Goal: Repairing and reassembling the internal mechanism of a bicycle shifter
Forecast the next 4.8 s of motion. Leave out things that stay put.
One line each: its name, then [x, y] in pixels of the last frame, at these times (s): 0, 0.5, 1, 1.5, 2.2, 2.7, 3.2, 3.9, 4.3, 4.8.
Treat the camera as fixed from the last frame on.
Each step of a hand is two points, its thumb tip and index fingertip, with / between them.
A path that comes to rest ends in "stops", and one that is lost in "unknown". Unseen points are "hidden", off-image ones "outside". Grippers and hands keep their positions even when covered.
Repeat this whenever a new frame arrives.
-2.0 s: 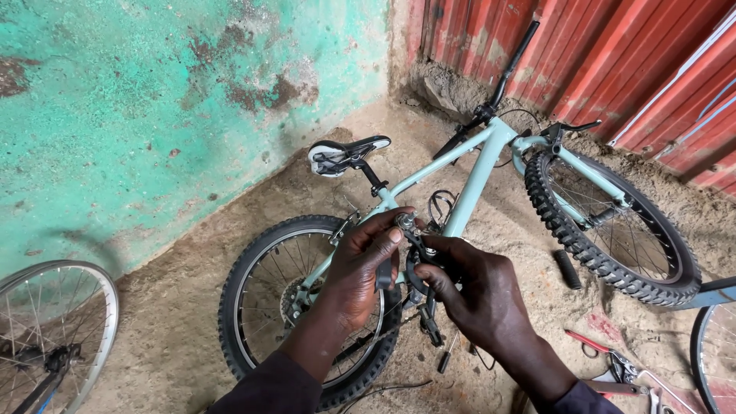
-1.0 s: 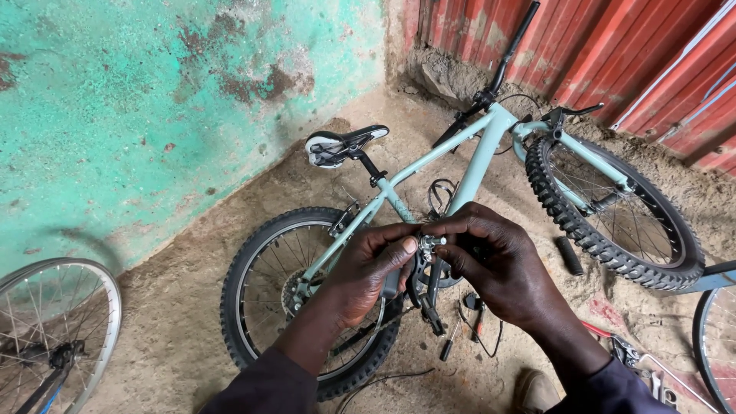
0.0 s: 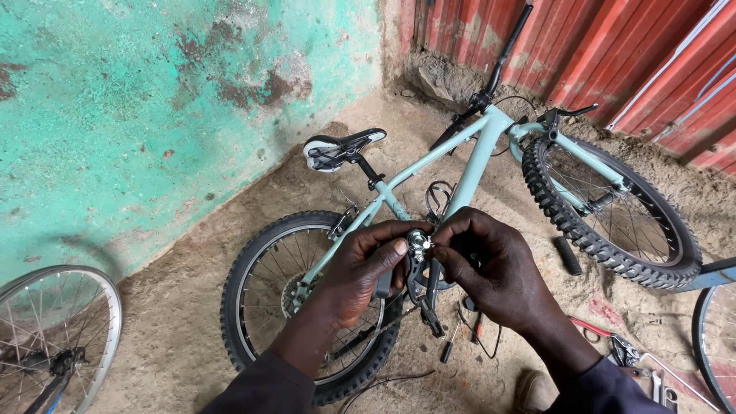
right hand: [439, 254]/[438, 245] [435, 248]/[429, 243] [431, 255]/[425, 241] [433, 255]/[424, 241] [440, 252]/[432, 240] [432, 251]/[424, 242] [428, 258]/[421, 244] [425, 266]/[423, 242] [431, 267]/[430, 247] [421, 270]/[425, 246]

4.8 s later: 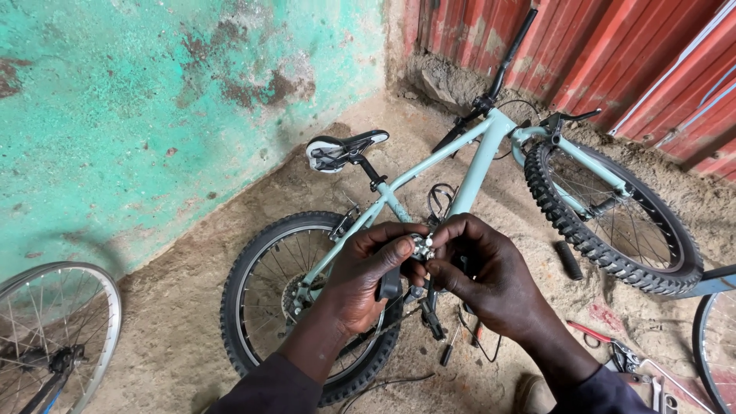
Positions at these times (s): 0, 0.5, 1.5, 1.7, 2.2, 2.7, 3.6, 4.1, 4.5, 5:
bicycle shifter mechanism with black levers: [417, 252] [413, 250] [408, 245] [401, 240] [401, 241] [407, 244] [411, 251] stops
left hand: [411, 242]/[422, 229] [402, 238]/[420, 224] [396, 231]/[412, 223] [389, 225]/[405, 215] [386, 224]/[397, 217] [398, 234]/[408, 221] [405, 246]/[418, 228] [398, 240]/[415, 223] stops
right hand: [423, 271]/[427, 246] [427, 268]/[430, 241] [436, 250]/[433, 230] [459, 217]/[440, 225] [451, 228]/[434, 239] [426, 251]/[427, 240] [432, 256]/[431, 249] [422, 266]/[429, 248] [421, 261]/[431, 245] [424, 258]/[434, 252]

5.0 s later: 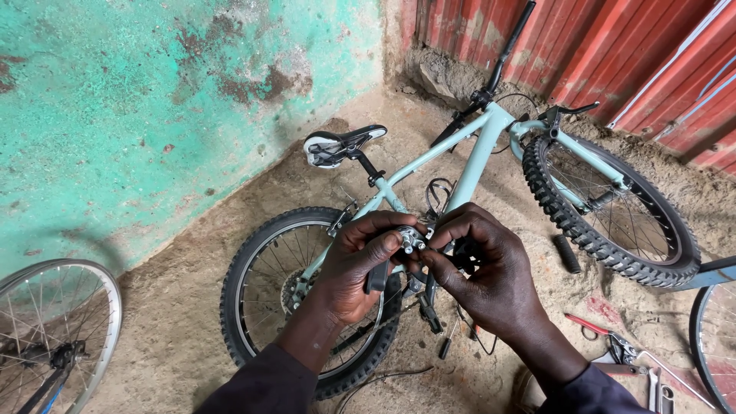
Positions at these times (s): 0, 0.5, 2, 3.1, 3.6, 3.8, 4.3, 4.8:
left hand: [398, 235]/[413, 220] [396, 245]/[408, 224] [395, 242]/[405, 227] [412, 249]/[414, 226] [404, 243]/[409, 228] [402, 243]/[412, 228] [393, 238]/[416, 230] [390, 240]/[407, 240]
right hand: [421, 254]/[431, 247] [414, 268]/[423, 251] [422, 262]/[427, 251] [429, 248]/[424, 244] [445, 235]/[424, 243] [442, 239]/[422, 239] [433, 253]/[419, 245] [430, 256]/[416, 242]

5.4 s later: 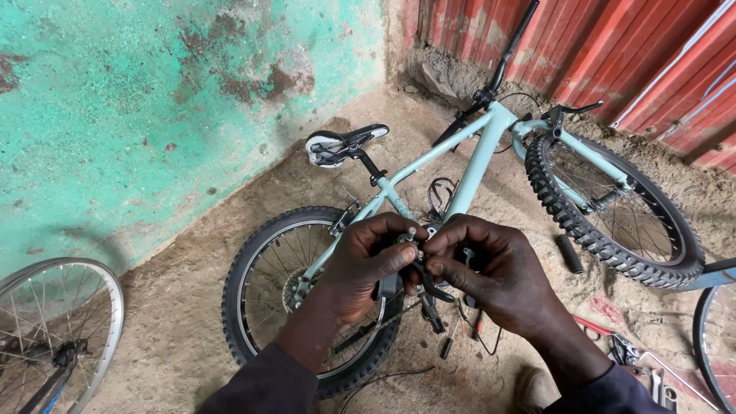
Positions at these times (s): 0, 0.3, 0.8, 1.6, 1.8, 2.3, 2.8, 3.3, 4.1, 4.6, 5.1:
right hand: [433, 269]/[431, 257] [431, 267]/[431, 262] [432, 265]/[430, 262] [428, 271]/[429, 261] [428, 266]/[426, 258] [434, 261]/[427, 257] [438, 257]/[427, 256] [429, 270]/[428, 257] [425, 273]/[426, 265] [435, 266]/[430, 263] [444, 254]/[426, 255]

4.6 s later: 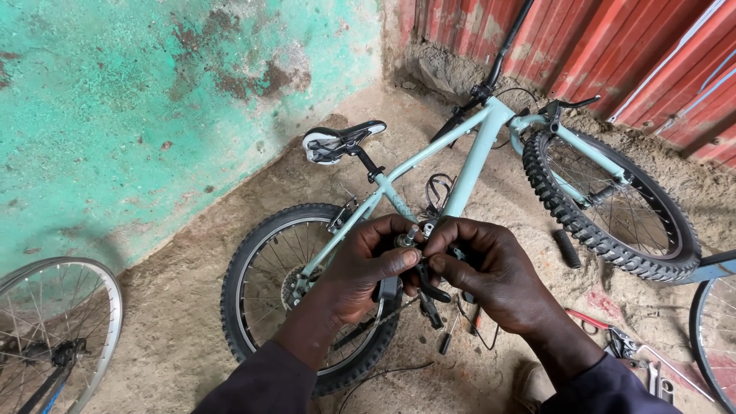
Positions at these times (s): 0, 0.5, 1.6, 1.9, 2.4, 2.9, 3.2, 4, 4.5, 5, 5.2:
bicycle shifter mechanism with black levers: [409, 250] [403, 244] [394, 242] [394, 243] [403, 254] [405, 254] [406, 252] [408, 242] [411, 246] stops
left hand: [415, 254]/[420, 242] [411, 252]/[410, 233] [400, 239]/[399, 223] [401, 239]/[403, 225] [404, 244]/[415, 233] [406, 246]/[420, 240] [407, 245]/[420, 236] [419, 254]/[417, 229] [421, 262]/[421, 240] [423, 261]/[419, 238] [428, 257]/[424, 237]
right hand: [433, 263]/[428, 260] [442, 251]/[424, 252] [454, 244]/[411, 248] [443, 273]/[408, 245] [463, 255]/[416, 253] [436, 253]/[421, 251] [442, 248]/[425, 248] [432, 262]/[436, 265] [431, 272]/[439, 261] [433, 262]/[447, 263] [436, 260]/[449, 260]

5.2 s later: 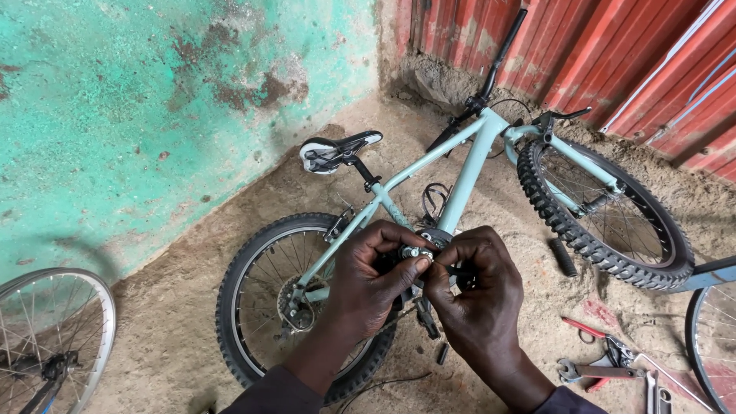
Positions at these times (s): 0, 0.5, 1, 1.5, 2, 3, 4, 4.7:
bicycle shifter mechanism with black levers: [412, 255] [415, 255] [401, 240] [408, 251] [407, 253] [406, 253] [407, 255] [371, 226]
left hand: [424, 269]/[419, 248] [427, 268]/[421, 246] [403, 245]/[396, 227] [415, 265]/[410, 241] [416, 272]/[413, 242] [413, 273]/[412, 241] [419, 274]/[418, 246] [371, 228]/[368, 213]
right hand: [432, 272]/[444, 271] [435, 267]/[445, 263] [448, 258]/[457, 254] [425, 266]/[439, 252] [426, 270]/[433, 255] [425, 276]/[437, 270] [425, 275]/[431, 263] [472, 278]/[466, 263]

